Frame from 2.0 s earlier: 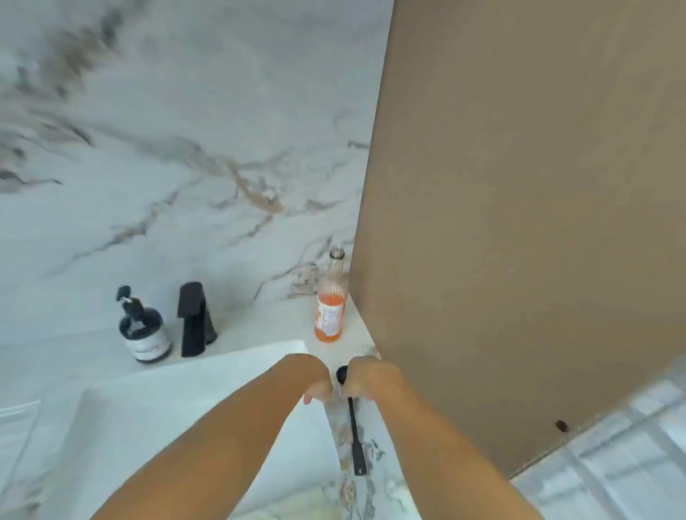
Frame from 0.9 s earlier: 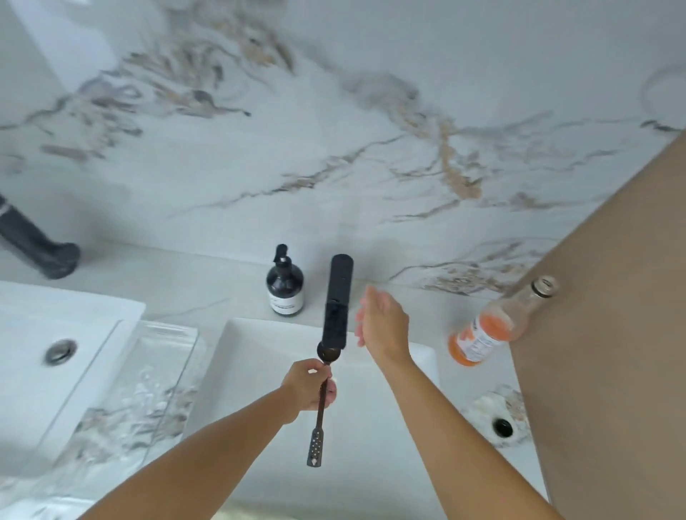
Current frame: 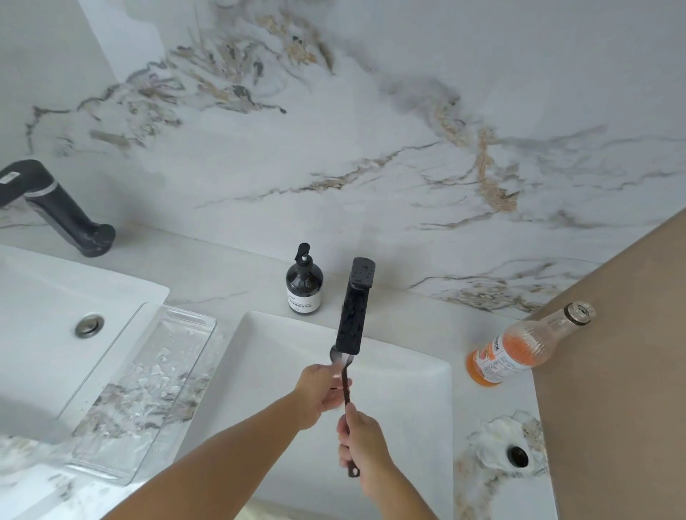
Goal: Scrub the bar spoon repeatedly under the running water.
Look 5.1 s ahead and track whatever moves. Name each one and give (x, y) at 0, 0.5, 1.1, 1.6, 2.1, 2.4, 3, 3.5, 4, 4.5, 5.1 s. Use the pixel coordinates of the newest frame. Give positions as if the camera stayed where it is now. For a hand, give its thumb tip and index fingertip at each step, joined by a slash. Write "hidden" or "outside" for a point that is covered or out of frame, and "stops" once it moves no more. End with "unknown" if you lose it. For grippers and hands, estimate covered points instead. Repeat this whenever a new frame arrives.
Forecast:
dark long-handled bar spoon: (347, 409) (392, 402) (325, 420) (357, 360) (364, 367) (372, 387) (371, 386) (378, 376) (386, 357) (397, 351) (373, 363)
left hand: (345, 365)/(348, 375) (336, 385)/(353, 386) (331, 370)/(341, 373) (316, 378)/(325, 368) (313, 397)/(324, 388) (338, 364)/(346, 359) (334, 371)/(338, 372) (327, 392)/(340, 389) (347, 383)/(351, 382) (347, 368)/(362, 365) (333, 376)/(343, 361)
right hand: (350, 407)/(341, 433) (400, 398)/(415, 427) (322, 411)/(322, 438) (397, 375)/(425, 385) (372, 349)/(379, 355) (371, 387)/(375, 389) (369, 383)/(368, 384) (377, 373)/(380, 375) (387, 351)/(397, 352) (398, 350)/(404, 347) (367, 365)/(368, 363)

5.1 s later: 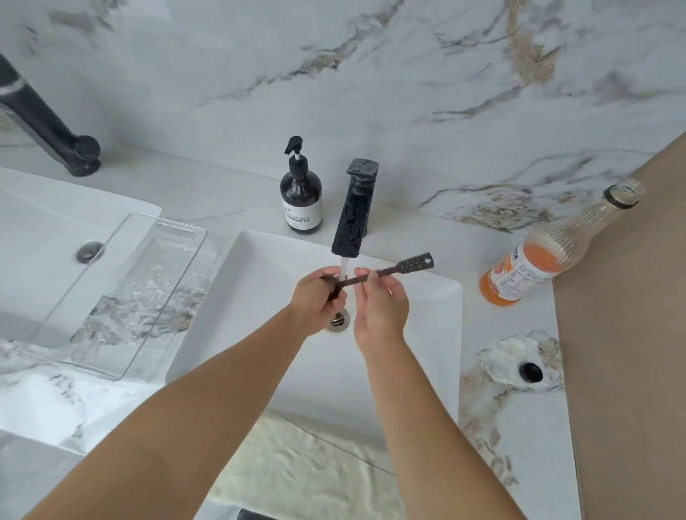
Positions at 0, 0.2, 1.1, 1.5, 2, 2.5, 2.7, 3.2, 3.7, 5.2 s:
dark long-handled bar spoon: (375, 274) (390, 255) (318, 277) (312, 275) (305, 267) (322, 273) (341, 278) (367, 298) (365, 312) (368, 330)
left hand: (334, 291)/(343, 274) (355, 272)/(359, 276) (277, 269)/(275, 288) (274, 259)/(271, 277) (262, 236)/(264, 256) (292, 237)/(289, 257) (313, 239)/(308, 261) (331, 240)/(335, 261) (339, 255)/(355, 260) (361, 254)/(357, 257)
right hand: (369, 275)/(370, 273) (394, 252)/(401, 248) (347, 266)/(349, 265) (352, 278)/(354, 277) (339, 271)/(343, 284) (338, 273)/(353, 294) (342, 285)/(360, 300) (343, 273)/(354, 301) (334, 270)/(343, 291) (353, 297)/(346, 303)

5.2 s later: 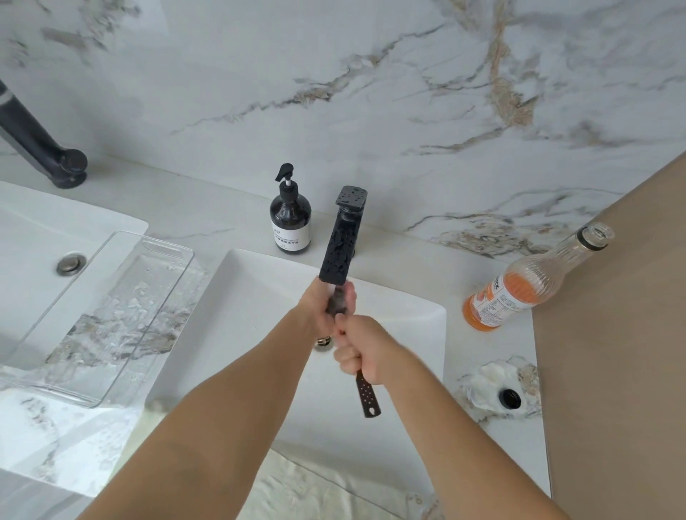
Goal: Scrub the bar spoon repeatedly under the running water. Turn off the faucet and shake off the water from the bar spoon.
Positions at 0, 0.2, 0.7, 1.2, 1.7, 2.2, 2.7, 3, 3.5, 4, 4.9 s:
dark long-handled bar spoon: (353, 356) (349, 351) (344, 340) (344, 346) (339, 346) (358, 342) (351, 359) (334, 380) (352, 291) (371, 259) (356, 300)
black faucet lever: (352, 197) (352, 197) (352, 197) (352, 197) (352, 197) (352, 197) (350, 203) (347, 211) stops
left hand: (348, 279)/(345, 283) (337, 273)/(322, 284) (331, 274)/(329, 279) (336, 281)/(338, 281) (332, 282)/(346, 282) (330, 272)/(351, 276) (330, 290)/(334, 294) (321, 294)/(324, 306) (433, 164)/(407, 249) (433, 75)/(415, 175) (348, 313)/(371, 326)
right hand: (339, 322)/(332, 328) (337, 322)/(335, 345) (345, 334)/(336, 352) (345, 345)/(343, 363) (342, 344)/(336, 362) (363, 357)/(357, 363) (351, 269)/(339, 230) (368, 277)/(359, 272) (351, 245)/(349, 292) (347, 278)/(367, 343) (371, 233)/(359, 218)

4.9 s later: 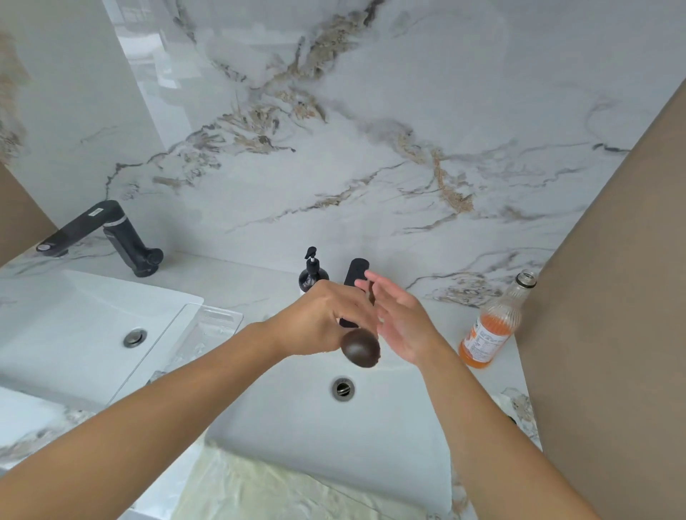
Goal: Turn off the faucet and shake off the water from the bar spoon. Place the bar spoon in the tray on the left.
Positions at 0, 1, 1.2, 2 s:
dark long-handled bar spoon: (366, 319) (183, 336) (176, 364) (194, 372)
left hand: (362, 329)/(376, 333) (188, 320)/(194, 317) (182, 354)/(188, 350) (189, 359)/(194, 358)
right hand: (372, 283)/(364, 277) (164, 378)/(178, 371) (154, 402)/(172, 393) (183, 397)/(189, 395)

